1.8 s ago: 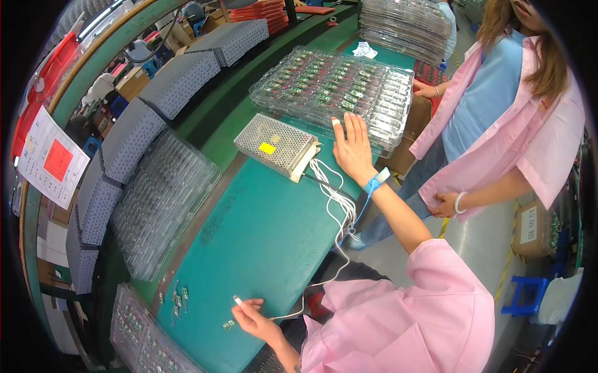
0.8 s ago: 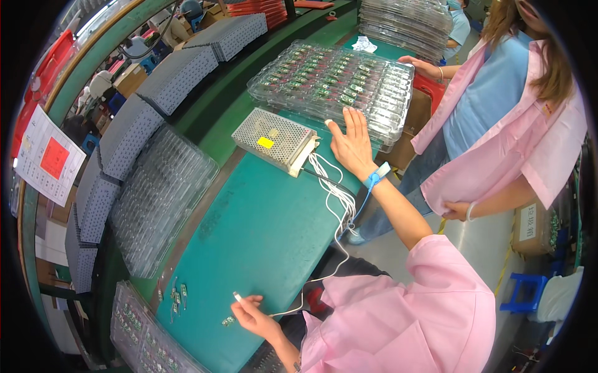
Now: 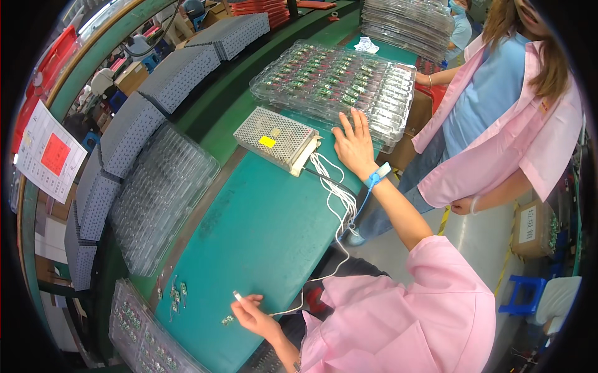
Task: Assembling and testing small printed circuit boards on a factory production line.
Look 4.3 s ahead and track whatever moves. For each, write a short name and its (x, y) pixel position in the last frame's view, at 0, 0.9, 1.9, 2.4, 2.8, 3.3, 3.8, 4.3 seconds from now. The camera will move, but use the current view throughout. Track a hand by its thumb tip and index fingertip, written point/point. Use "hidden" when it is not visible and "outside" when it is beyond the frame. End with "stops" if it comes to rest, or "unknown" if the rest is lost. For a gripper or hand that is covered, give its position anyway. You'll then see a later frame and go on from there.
right hand: (339, 139)/(339, 130) (338, 138)/(338, 128) (357, 103)/(364, 104) (365, 86)/(369, 90) (364, 81)/(367, 83) (360, 93)/(362, 90) (367, 100)/(364, 94) (367, 110)/(366, 102)

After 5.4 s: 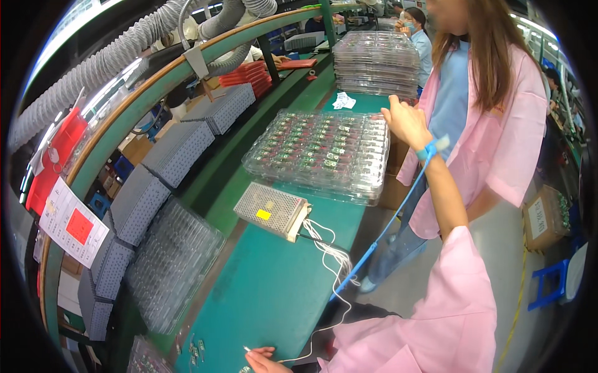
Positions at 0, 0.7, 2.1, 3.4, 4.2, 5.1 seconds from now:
white test cable with plug: (248, 350) (250, 350) (250, 348) (259, 359) (267, 351) (264, 305)
left hand: (250, 352)/(264, 349) (251, 353)/(263, 354) (253, 352)/(266, 356) (263, 360)/(277, 361) (280, 358)/(284, 351) outside
right hand: (387, 110)/(397, 106) (383, 79)/(390, 61) (383, 168)/(376, 173) (273, 359)/(264, 358) (273, 354)/(272, 356) (267, 305)/(266, 313)

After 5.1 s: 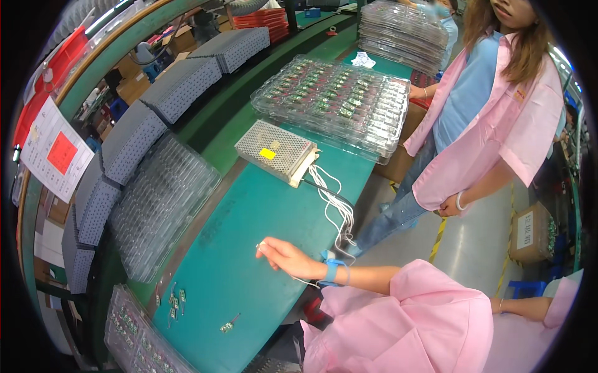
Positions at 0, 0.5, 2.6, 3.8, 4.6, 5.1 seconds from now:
white test cable with plug: (259, 246) (257, 247) (255, 254) (250, 259) stops
left hand: outside/(322, 363) outside (328, 357)/(332, 358) (313, 372)/(316, 372) outside outside
right hand: (262, 247)/(260, 257) (262, 250)/(259, 257) (260, 257)/(258, 262) (255, 264)/(253, 268) stops

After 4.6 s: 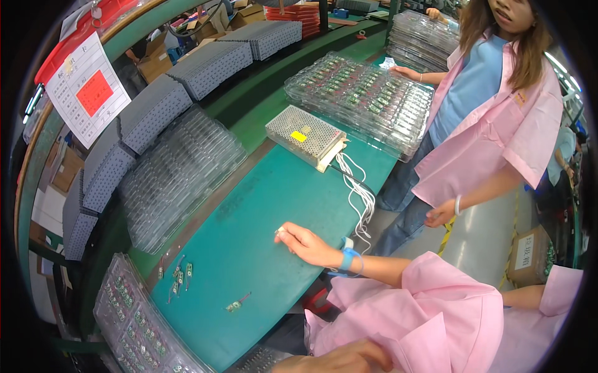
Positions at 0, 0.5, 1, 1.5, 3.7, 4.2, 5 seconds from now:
white test cable with plug: (278, 232) (279, 228) (281, 228) (277, 252) (284, 256) (287, 223) (284, 243)
left hand: (331, 371)/(332, 371) outside outside outside outside (287, 253)/(288, 249) (284, 247)/(292, 235)
right hand: (283, 234)/(280, 241) (286, 230)/(282, 237) (287, 231)/(283, 237) (281, 254)/(277, 257) (291, 257)/(285, 260) (293, 228)/(288, 232) (293, 246)/(293, 250)

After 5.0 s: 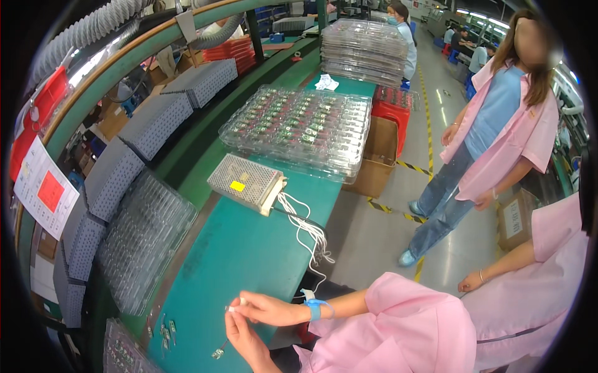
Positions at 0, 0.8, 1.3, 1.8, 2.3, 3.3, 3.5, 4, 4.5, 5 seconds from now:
white test cable with plug: (230, 309) (241, 310) (242, 316) (245, 316) (243, 316) (213, 355) (222, 338) (229, 333) (235, 326) (233, 332)
left hand: (229, 313)/(235, 301) (241, 314)/(257, 318) (245, 320)/(260, 324) (247, 317)/(261, 322) (249, 317)/(256, 315) (221, 354)/(221, 351) (230, 341)/(230, 337) (236, 339)/(235, 337) (240, 332)/(242, 331) (238, 333)/(241, 332)
right hand: (238, 310)/(241, 312) (412, 65)/(416, 48) (399, 40)/(399, 27) (402, 64)/(401, 53) (376, 67)/(378, 65) (117, 359)/(116, 357) (157, 270)/(157, 266) (380, 81)/(380, 71) (389, 80)/(390, 77) (364, 124)/(370, 119)

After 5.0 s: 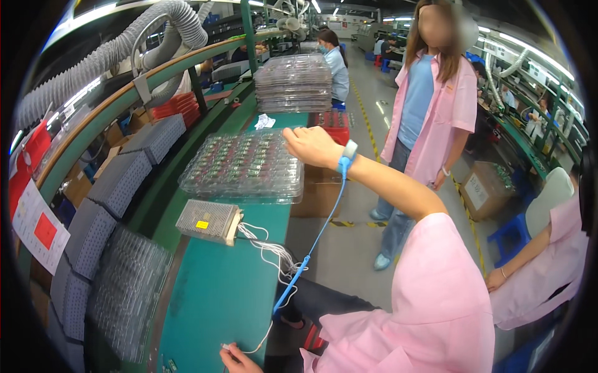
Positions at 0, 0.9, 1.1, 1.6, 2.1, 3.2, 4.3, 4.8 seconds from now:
white test cable with plug: (225, 346) hidden hidden hidden (224, 329) hidden (225, 330) (224, 331)
left hand: (229, 346)/(232, 346) (220, 332)/(226, 332) (237, 327)/(242, 332) (235, 329)/(240, 334) (225, 328)/(231, 327) (241, 328)/(245, 331) (228, 328)/(234, 326) (227, 329)/(234, 327)
right hand: (291, 141)/(294, 135) (315, 69)/(316, 59) (340, 63)/(344, 54) (326, 80)/(327, 72) (323, 83)/(321, 68) (326, 117)/(322, 101) (302, 167)/(283, 152) (301, 177)/(287, 162)

